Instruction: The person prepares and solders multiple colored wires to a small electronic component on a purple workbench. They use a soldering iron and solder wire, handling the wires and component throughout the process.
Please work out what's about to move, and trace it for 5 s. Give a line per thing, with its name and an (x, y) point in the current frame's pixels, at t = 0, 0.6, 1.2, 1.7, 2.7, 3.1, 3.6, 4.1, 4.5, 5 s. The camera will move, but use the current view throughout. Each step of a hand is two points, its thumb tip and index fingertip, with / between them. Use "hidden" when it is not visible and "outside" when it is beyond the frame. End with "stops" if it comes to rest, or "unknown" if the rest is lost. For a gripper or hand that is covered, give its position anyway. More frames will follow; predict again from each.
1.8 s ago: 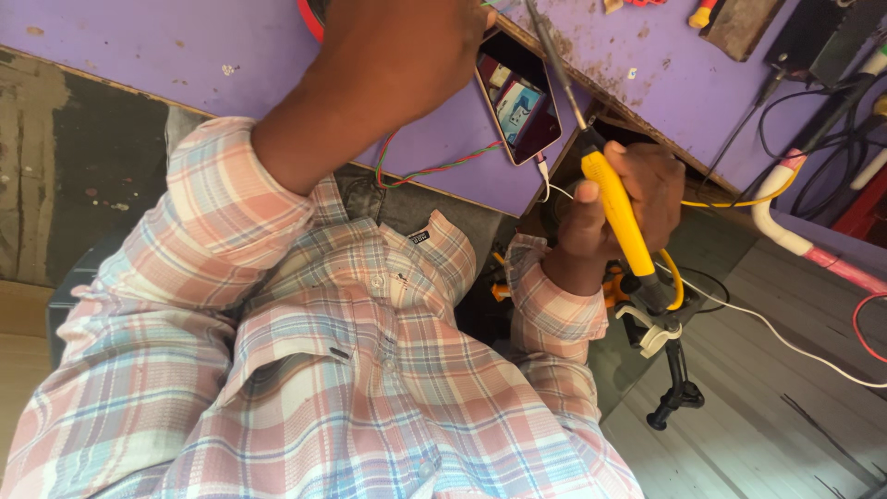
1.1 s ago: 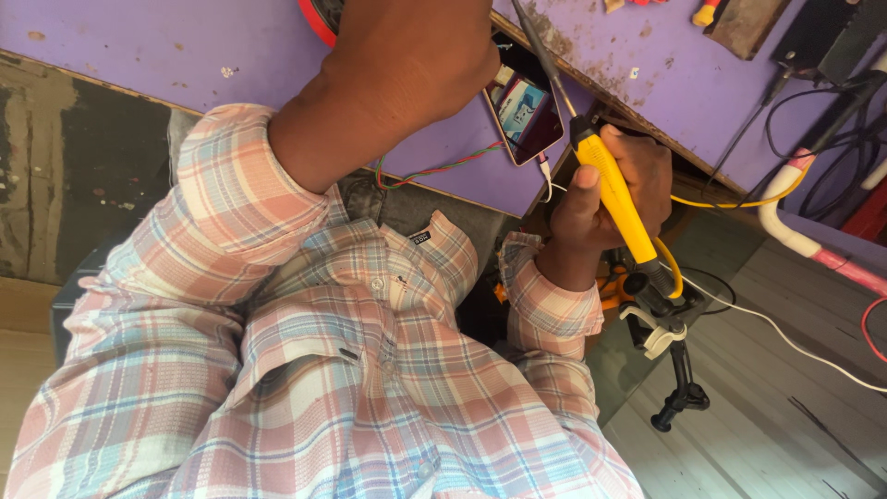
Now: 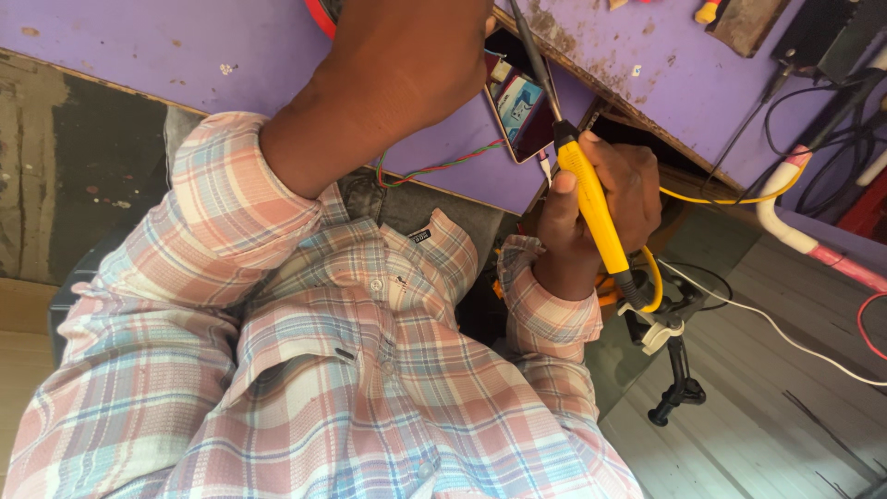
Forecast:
yellow soldering iron: (582, 180) (577, 180) (586, 171) (614, 179) (731, 201) (576, 190) (562, 176) (571, 172) (571, 166) (626, 181)
red and green twisted wire: (380, 177) (384, 178) (389, 175) (392, 176) (421, 170) (401, 170) stops
left hand: (476, 40)/(471, 28) (487, 21)/(477, 18) (487, 28)/(477, 20) (484, 36)/(471, 31) outside outside/(479, 2) (494, 5)/(485, 3) (498, 25)/(494, 13) (491, 23)/(485, 19) (487, 25)/(475, 23)
right hand: (556, 166)/(588, 137) (552, 162)/(581, 135) (560, 153)/(586, 128) (596, 167)/(625, 144) (767, 222)/(735, 192) (563, 185)/(583, 170) (545, 164)/(572, 149) (554, 159)/(577, 137) (555, 144)/(574, 131) (606, 185)/(638, 161)

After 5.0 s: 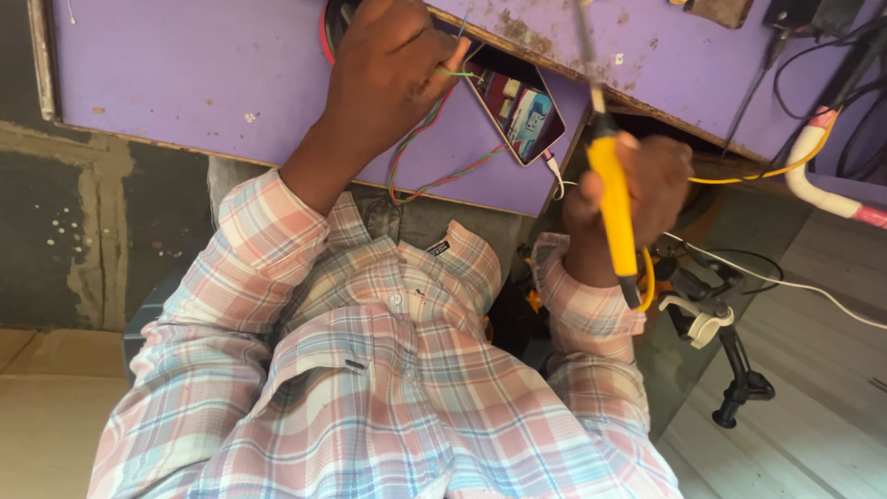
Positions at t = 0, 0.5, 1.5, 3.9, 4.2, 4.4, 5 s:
yellow soldering iron: (607, 169) (604, 161) (635, 176) (628, 164) (578, 158) (547, 108) (571, 108)
red and green twisted wire: (391, 190) (393, 189) (407, 180) stops
left hand: (459, 51)/(446, 51) (460, 54)/(444, 53) (430, 27)/(416, 18) outside outside outside (456, 1)/outside
right hand: (584, 176)/(620, 147) (587, 165)/(614, 131) (643, 184)/(645, 149) (649, 189)/(644, 146) (558, 165)/(587, 124) (525, 110)/(552, 76) (549, 84)/(568, 52)

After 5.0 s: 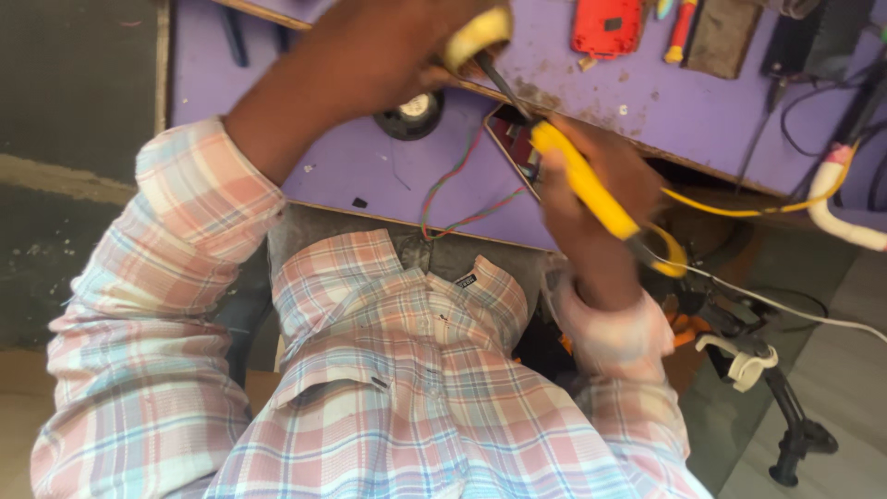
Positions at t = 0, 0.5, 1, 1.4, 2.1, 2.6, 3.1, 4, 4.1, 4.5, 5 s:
yellow soldering iron: (561, 152) (569, 182) (537, 175) (541, 194) (571, 206) (594, 185) (568, 178) (586, 185) (587, 192) (551, 182) (564, 185)
round brass soldering tip cleaner: (474, 36) (505, 43) (509, 38) (512, 35) (532, 31) (524, 22) (491, 33) (440, 29) (439, 32) (505, 10) (516, 24)
left hand: (464, 76)/(489, 14) (452, 52)/(500, 16) unknown
right hand: (540, 134)/(555, 109) (554, 177)/(573, 149) (534, 177)/(547, 150) (522, 176)/(542, 152) (559, 194)/(567, 176) (619, 179)/(599, 191) (565, 178)/(570, 145) (569, 177)/(584, 148) (573, 177)/(588, 148) (540, 172)/(553, 144) (545, 178)/(565, 152)

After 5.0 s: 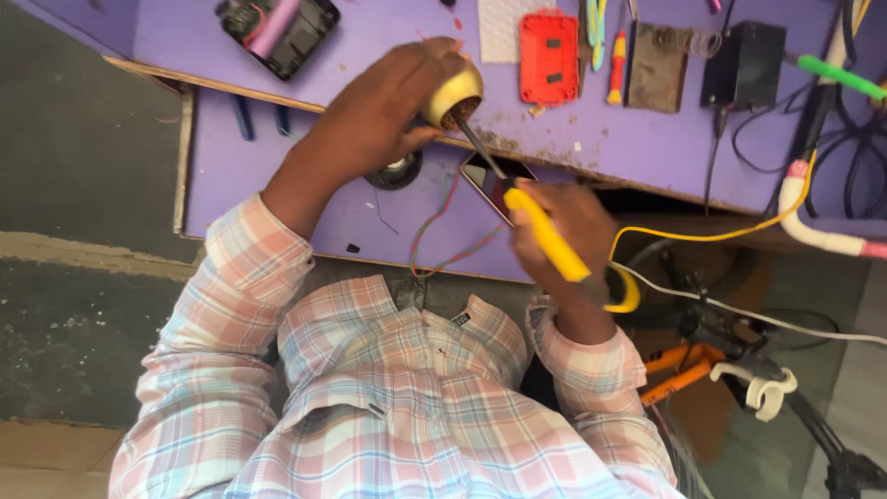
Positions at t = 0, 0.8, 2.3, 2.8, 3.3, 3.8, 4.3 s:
yellow soldering iron: (529, 215) (580, 211) (579, 242) (578, 234) stops
round brass soldering tip cleaner: (452, 94) (428, 91) (428, 91) hidden hidden hidden hidden
left hand: (434, 143)/(458, 64) (340, 187)/(329, 170) (452, 169)/(461, 150) (452, 173)/(455, 159) (450, 169)/(456, 155) (465, 160)/(462, 152) (466, 160)/(463, 154)
right hand: (511, 211)/(528, 187) (609, 210)/(581, 205) (551, 233)/(575, 219) (550, 226)/(575, 212) stops

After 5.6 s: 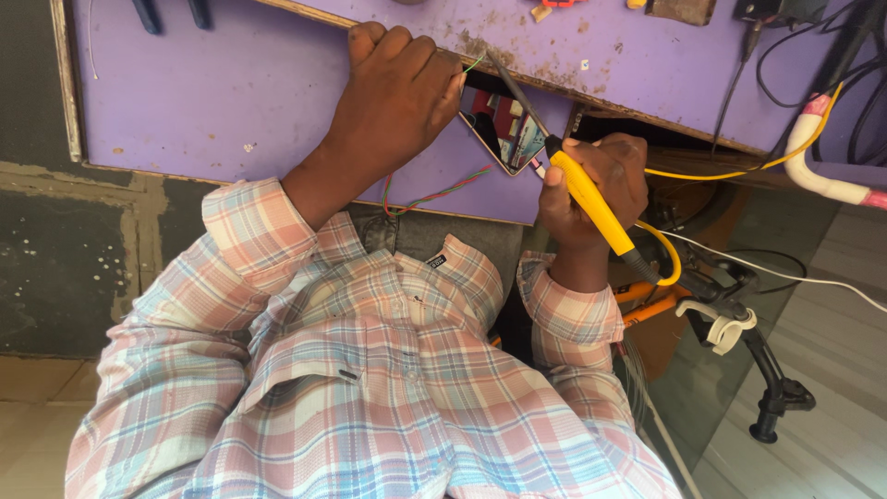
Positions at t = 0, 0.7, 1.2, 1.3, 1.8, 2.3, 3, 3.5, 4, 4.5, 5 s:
right hand: (544, 160)/(572, 147) (541, 170)/(568, 154) (541, 168)/(567, 155) (542, 167)/(570, 154) (558, 179)/(586, 163) (550, 173)/(579, 157) (550, 166)/(577, 152) (553, 171)/(579, 158) (541, 173)/(566, 162) stops

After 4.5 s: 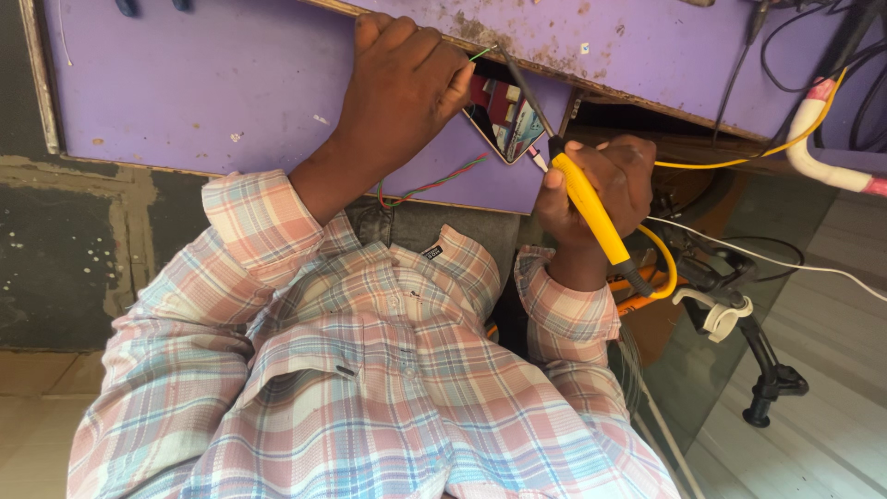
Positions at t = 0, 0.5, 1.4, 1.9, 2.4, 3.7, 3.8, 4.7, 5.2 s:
left hand: (466, 71)/(453, 71) (462, 73)/(459, 66) (461, 88)/(465, 68) (464, 86)/(461, 70) (466, 77)/(459, 71) (460, 74)/(455, 66) (460, 73)/(453, 66) (462, 82)/(458, 74) (458, 83)/(456, 73)

